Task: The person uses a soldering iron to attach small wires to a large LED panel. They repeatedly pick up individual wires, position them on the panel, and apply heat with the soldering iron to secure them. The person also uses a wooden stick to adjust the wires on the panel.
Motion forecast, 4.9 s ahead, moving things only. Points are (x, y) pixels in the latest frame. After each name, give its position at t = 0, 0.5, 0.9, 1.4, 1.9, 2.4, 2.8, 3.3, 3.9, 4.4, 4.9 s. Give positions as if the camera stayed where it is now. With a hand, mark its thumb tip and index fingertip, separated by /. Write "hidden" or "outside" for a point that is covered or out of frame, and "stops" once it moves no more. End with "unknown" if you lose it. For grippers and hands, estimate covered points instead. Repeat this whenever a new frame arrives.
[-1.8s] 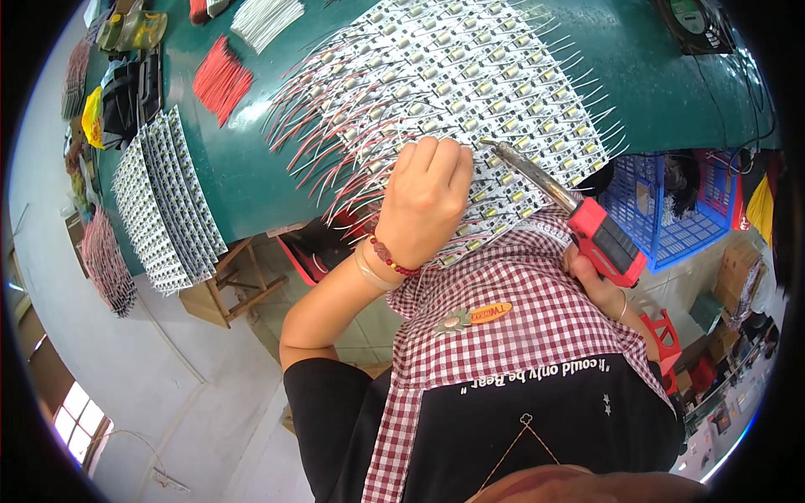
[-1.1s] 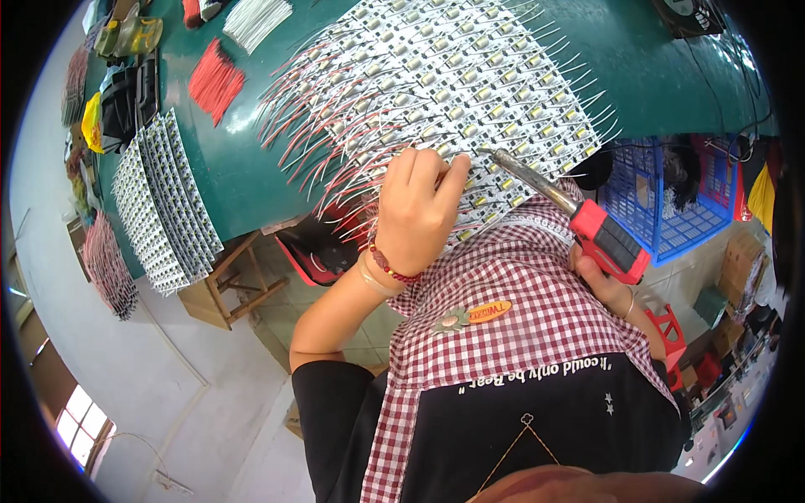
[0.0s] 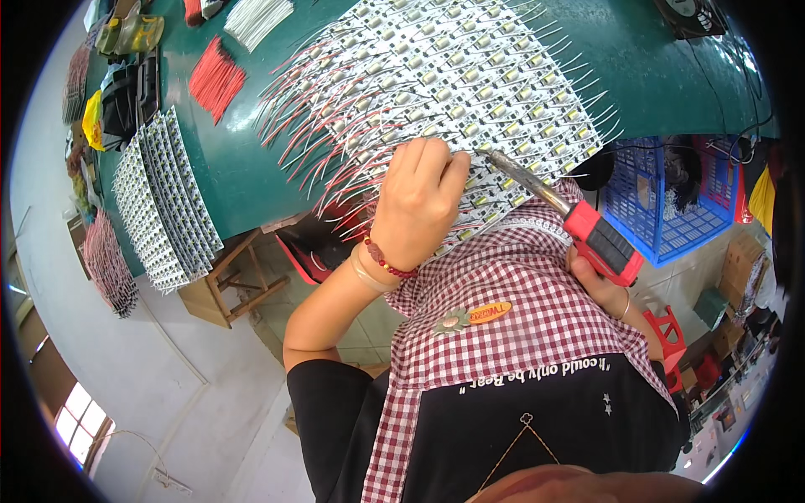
red soldering gun: (587, 226) (593, 227) (597, 235) (588, 237) (585, 236) (593, 239) (599, 244) (589, 249) (585, 249) (592, 248) (599, 254)
left hand: (445, 175)/(463, 158) (450, 177)/(459, 161) (455, 189)/(473, 174) (457, 190)/(475, 175) (458, 185)/(472, 172) (459, 188)/(472, 173) (464, 210)/(476, 188) (467, 201)/(476, 188) (467, 200)/(474, 188) (466, 201)/(472, 190) (414, 237)/(425, 213)
right hand: (565, 268)/(569, 258) (569, 267)/(569, 258) (572, 273)/(574, 266) (567, 273)/(571, 266) (564, 272)/(569, 263) (568, 274)/(570, 267) (571, 277)/(574, 271) (567, 280)/(570, 272) (564, 280)/(568, 269) (566, 281)/(569, 276) (571, 284)/(573, 280)

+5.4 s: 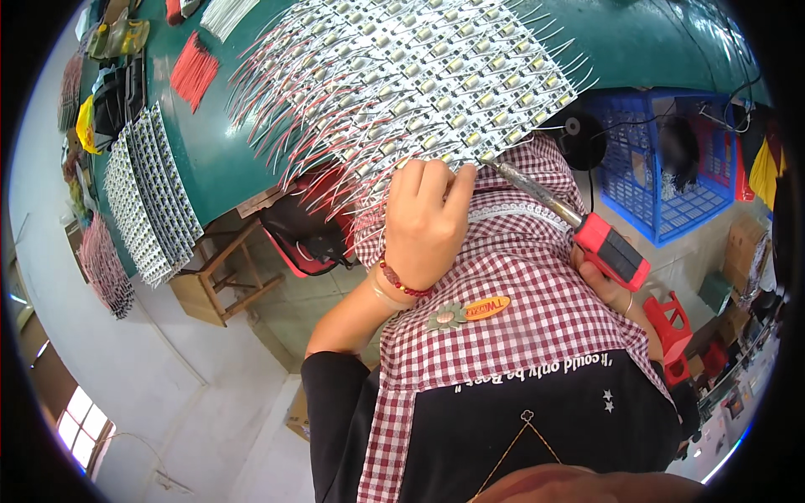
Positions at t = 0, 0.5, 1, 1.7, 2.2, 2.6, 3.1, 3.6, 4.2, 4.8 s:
red soldering gun: (599, 238) (594, 237) (589, 237) (606, 234) (667, 158) (626, 6) (662, 3) outside hidden hidden
small bunch of red wires: hidden hidden hidden hidden hidden hidden (215, 71) (197, 75) (175, 96) (724, 327)
left hand: (452, 186)/(470, 169) (450, 184)/(467, 169) (453, 184)/(469, 169) (454, 184)/(469, 169) (436, 193)/(453, 180) (260, 141)/(258, 124) (219, 79)/(212, 76) (196, 77)/(195, 73) (176, 95)/(187, 84) (692, 351)/(689, 342)
right hand: (574, 268)/(578, 262) (572, 269)/(576, 256) (570, 268)/(573, 249) (577, 268)/(577, 260) (659, 194)/(629, 158) (641, 39)/(600, 17) (669, 39)/(633, 10) (679, 12)/outside (689, 7)/outside unknown

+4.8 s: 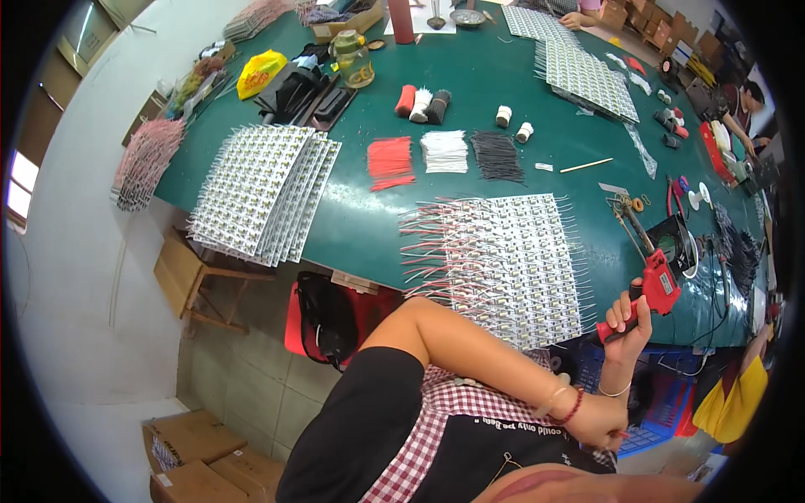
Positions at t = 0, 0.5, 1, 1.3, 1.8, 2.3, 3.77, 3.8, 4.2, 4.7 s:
red soldering gun: (658, 274) (637, 273) (633, 281) (629, 275) (638, 276) (633, 260) (589, 238) stops
small bunch of red wires: (621, 435) hidden hidden hidden (588, 273) (466, 159) (553, 266) (554, 266) (548, 270) (551, 276)
left hand: (601, 448)/(599, 448) (597, 452)/(594, 455) (589, 454)/(582, 459) (628, 492)/(632, 488) (582, 279)/(590, 275) (469, 165)/(479, 165) (545, 265)/(548, 267) (546, 266)/(549, 268) (539, 271)/(541, 270) (542, 278)/(544, 273)
right hand: (644, 294)/(635, 279) (626, 292)/(616, 279) (620, 298)/(612, 285) (615, 293)/(608, 281) (624, 293)/(616, 282) (620, 279)/(610, 264) (558, 271)/(565, 259) (558, 271)/(564, 263) (553, 273)/(558, 272) (565, 273)/(566, 253)

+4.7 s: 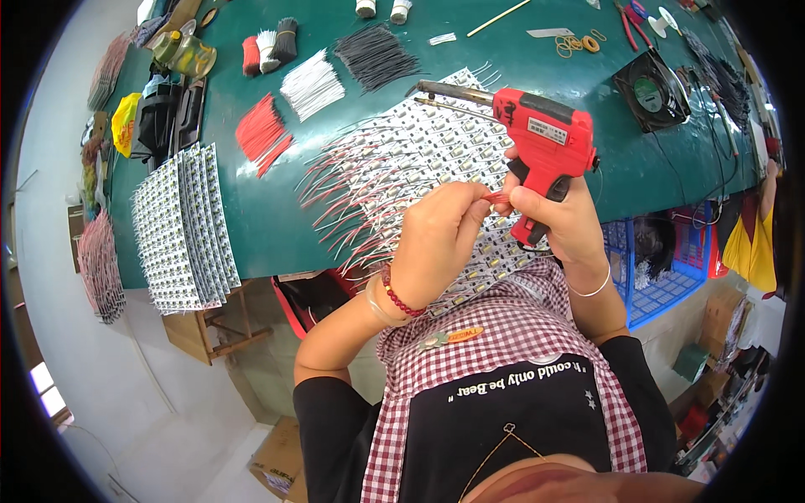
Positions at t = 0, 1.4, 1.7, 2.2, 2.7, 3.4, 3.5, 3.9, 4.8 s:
red soldering gun: (535, 130) (494, 132) (493, 136) (516, 131) (514, 150) (520, 159) (519, 158) (530, 175) (532, 182)
small bunch of red wires: (496, 197) (398, 130) (397, 129) (398, 129) (410, 142) (409, 142) (409, 142) (417, 154) (420, 156)
left hand: (483, 203)/(485, 195) (384, 137)/(392, 124) (385, 136)/(394, 125) (386, 132)/(394, 121) (395, 149)/(402, 139) (392, 146)/(404, 138) (392, 144)/(403, 137) (406, 163)/(413, 152) (407, 163)/(414, 152)
right hand: (513, 190)/(508, 154) (485, 169)/(490, 163) (484, 171)/(490, 165) (508, 167)/(505, 175) (505, 187)/(506, 196) (509, 196)/(507, 199) (508, 196)/(510, 207) (518, 211)/(519, 222) (520, 220)/(513, 203)

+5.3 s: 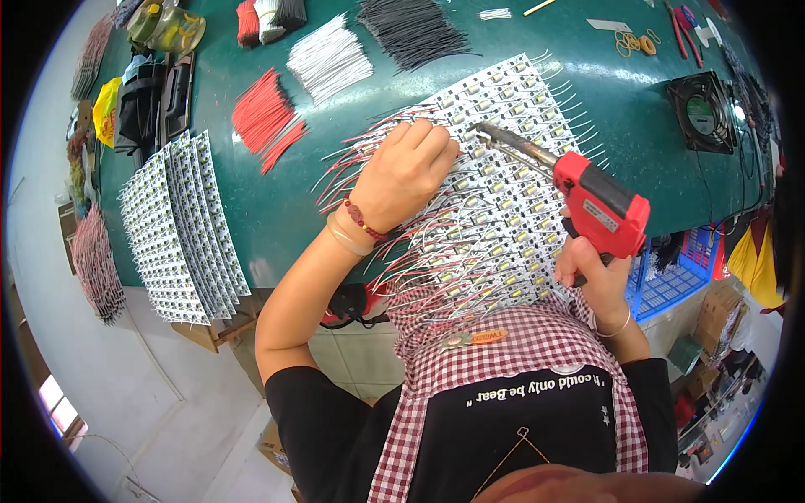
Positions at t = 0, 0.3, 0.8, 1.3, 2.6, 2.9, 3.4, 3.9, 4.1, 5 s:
red soldering gun: (591, 196) (611, 201) (592, 221) (589, 223) (578, 228) (589, 229) (602, 239) (584, 244) (578, 246) (585, 248)
small bunch of red wires: (457, 153) (456, 156) (468, 165) (471, 167) (471, 163) (470, 163) (478, 172) (477, 177) stops
left hand: (441, 160)/(451, 148) (442, 159)/(450, 148) (453, 176)/(464, 160) (449, 174)/(463, 158) (458, 180)/(462, 162) (459, 179)/(462, 164) (458, 185)/(473, 168) (458, 191)/(475, 177) (458, 191)/(474, 177) (462, 187)/(467, 179)
right hand: (573, 236)/(566, 212) (603, 244)/(581, 209) (584, 257)/(569, 261) (580, 262)/(567, 253) (567, 261)/(563, 275) (573, 266)/(563, 242) (584, 275)/(574, 253) (571, 278)/(566, 295) (566, 277)/(562, 290) (567, 284)/(556, 273)

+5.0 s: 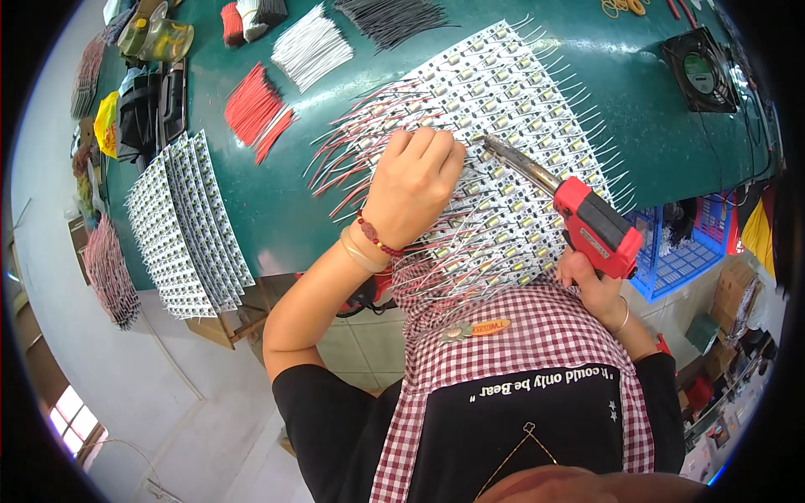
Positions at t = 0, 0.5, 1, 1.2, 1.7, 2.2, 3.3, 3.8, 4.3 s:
red soldering gun: (587, 219) (599, 224) (605, 223) (604, 220) (600, 219) (593, 226) (582, 234) (578, 236) (592, 235)
small bunch of red wires: (462, 148) (451, 151) (393, 131) (449, 159) (451, 146) (455, 164) (462, 164) hidden hidden
left hand: (451, 161)/(456, 152) (435, 165)/(442, 151) (383, 144)/(391, 136) (436, 160)/(439, 155) (432, 148)/(438, 145) (449, 182)/(466, 169) (448, 179)/(470, 166) (455, 184)/(465, 170) (453, 187)/(464, 168)
right hand: (569, 257)/(559, 247) (581, 262)/(572, 229) (587, 261)/(577, 225) (587, 258)/(577, 221) (583, 256)/(573, 221) (575, 262)/(568, 246) (561, 275)/(557, 272) (558, 277)/(554, 269) (569, 269)/(564, 275)

